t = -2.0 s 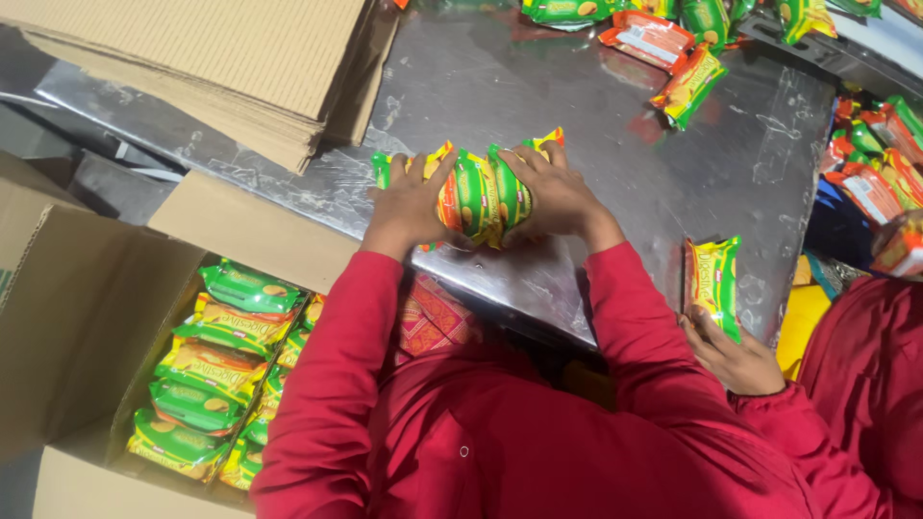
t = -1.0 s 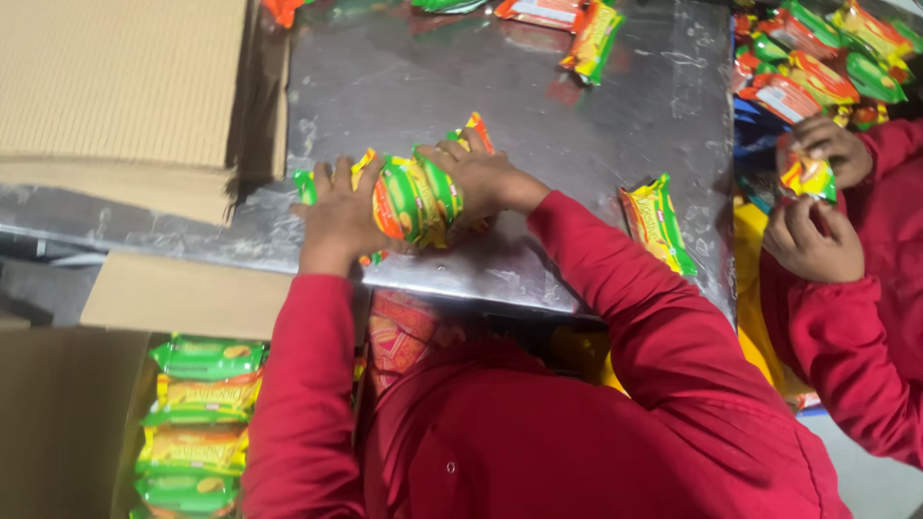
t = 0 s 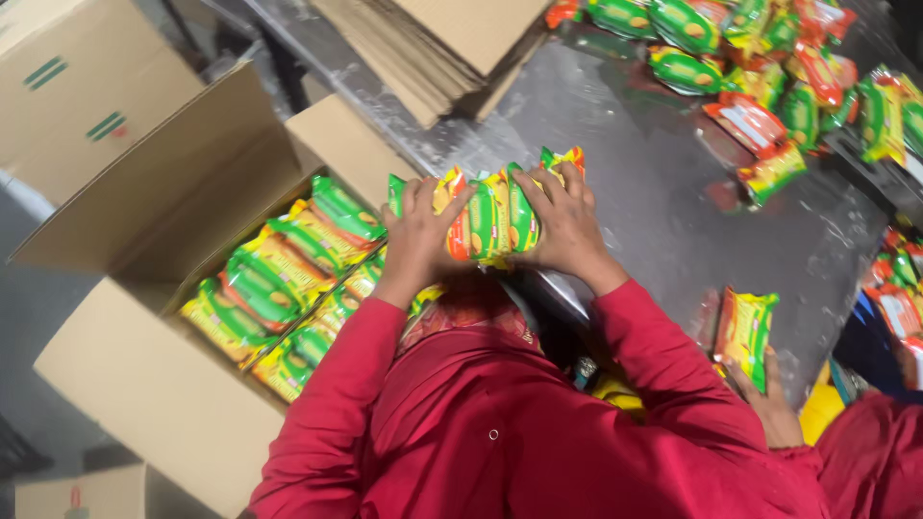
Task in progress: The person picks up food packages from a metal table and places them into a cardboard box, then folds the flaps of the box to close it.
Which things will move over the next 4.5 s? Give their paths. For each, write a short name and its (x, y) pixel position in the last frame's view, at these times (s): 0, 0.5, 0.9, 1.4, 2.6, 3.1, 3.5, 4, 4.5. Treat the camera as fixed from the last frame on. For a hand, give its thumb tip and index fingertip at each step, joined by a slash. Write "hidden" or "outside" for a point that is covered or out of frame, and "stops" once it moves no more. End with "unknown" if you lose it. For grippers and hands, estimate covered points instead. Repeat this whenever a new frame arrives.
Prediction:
bunch of green, yellow and orange biscuit packs: (486, 213) (289, 211) (240, 199) (231, 205) (264, 229) (277, 224) stops
left hand: (481, 261)/(474, 183) (315, 263)/(255, 212) (252, 247)/(216, 213) (255, 250)/(196, 200) (275, 259)/(239, 221) (294, 257)/(258, 217) (290, 250)/(263, 218) (287, 249)/(262, 220) (267, 239)/(268, 237)
right hand: (511, 261)/(515, 172) (321, 243)/(289, 167) (279, 210)/(238, 167) (278, 230)/(221, 158) (302, 233)/(255, 198) (313, 235)/(280, 193) (309, 234)/(274, 193) (331, 230)/(279, 199) (299, 217)/(287, 206)

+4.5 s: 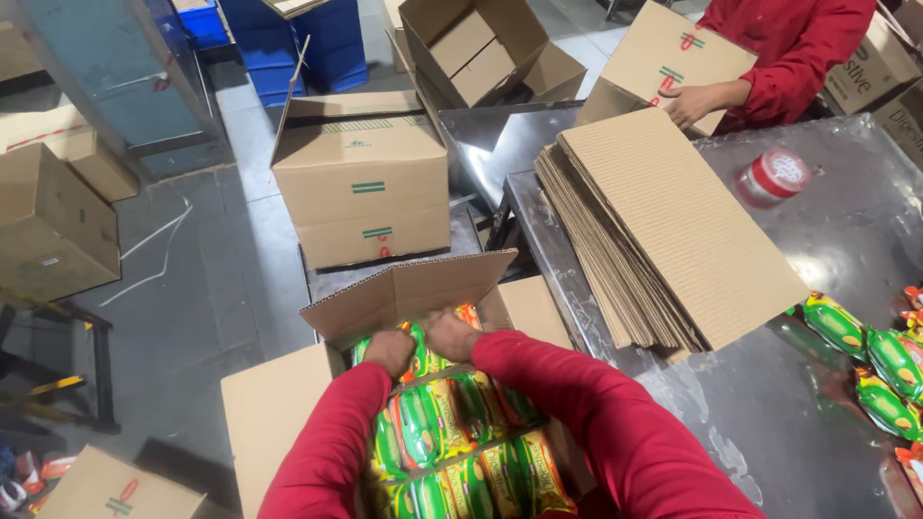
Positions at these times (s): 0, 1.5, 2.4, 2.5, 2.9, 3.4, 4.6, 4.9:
left hand: (406, 354)/(406, 350) (387, 354)/(395, 345) (414, 376)/(398, 382) (414, 376)/(401, 380) (414, 376)/(394, 380) (413, 381)/(392, 383) (401, 376)/(379, 372) (401, 374)/(377, 374)
right hand: (444, 351)/(440, 336) (428, 368)/(434, 361) (463, 364)/(468, 354) (463, 363)/(469, 354) (463, 367)/(472, 358) (462, 376)/(474, 367) (511, 479)/(523, 422) (511, 475)/(523, 420)

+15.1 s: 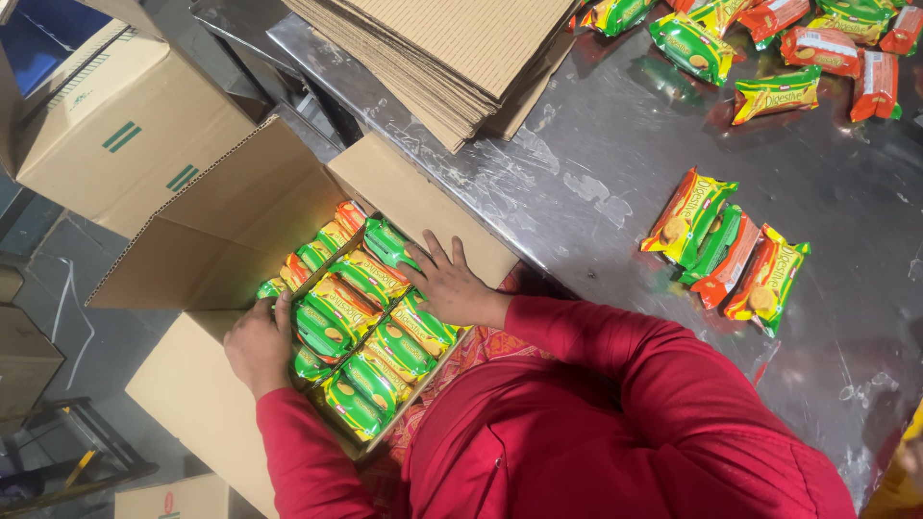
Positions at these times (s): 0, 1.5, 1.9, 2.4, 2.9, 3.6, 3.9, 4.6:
left hand: (284, 294)/(270, 305) (284, 292)/(272, 304) (284, 292)/(271, 303) (284, 295)/(273, 302) (284, 293)/(274, 303) (286, 290)/(277, 296) (290, 274)/(282, 277) (285, 284)/(277, 292)

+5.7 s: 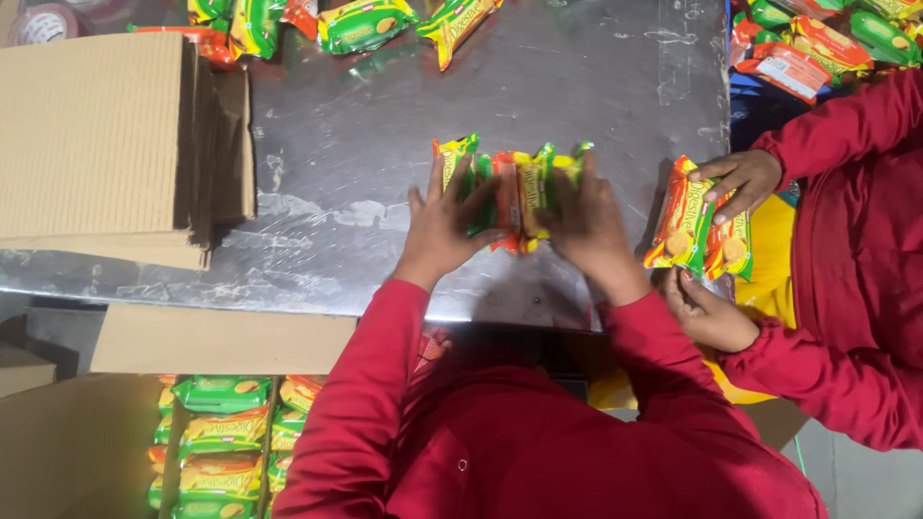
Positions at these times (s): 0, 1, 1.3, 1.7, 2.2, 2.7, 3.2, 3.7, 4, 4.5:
row of yellow and green biscuit packs: (512, 195) (421, 249) (415, 249) (404, 242) (401, 245) (392, 254) (391, 250) (389, 253) (389, 251) (381, 263)
single yellow and green biscuit pack: (682, 216) (682, 216) (682, 216) (682, 216) (613, 167) (468, 228) (463, 213) (447, 220) (448, 226) (434, 250)
left hand: (503, 240)/(494, 179) (398, 330)/(356, 258) (427, 311)/(383, 228) (436, 296)/(402, 222) (421, 299)/(396, 225) (412, 303)/(388, 234) (412, 304)/(385, 235) (406, 317)/(371, 218) (395, 297)/(370, 223) (405, 309)/(366, 238)
right hand: (539, 217)/(552, 170) (414, 305)/(424, 270) (451, 266)/(448, 215) (445, 264)/(439, 214) (575, 180)/(600, 156) (474, 257)/(458, 200) (462, 283)/(430, 202) (458, 285)/(410, 203) (457, 271)/(407, 201) (444, 286)/(395, 211)

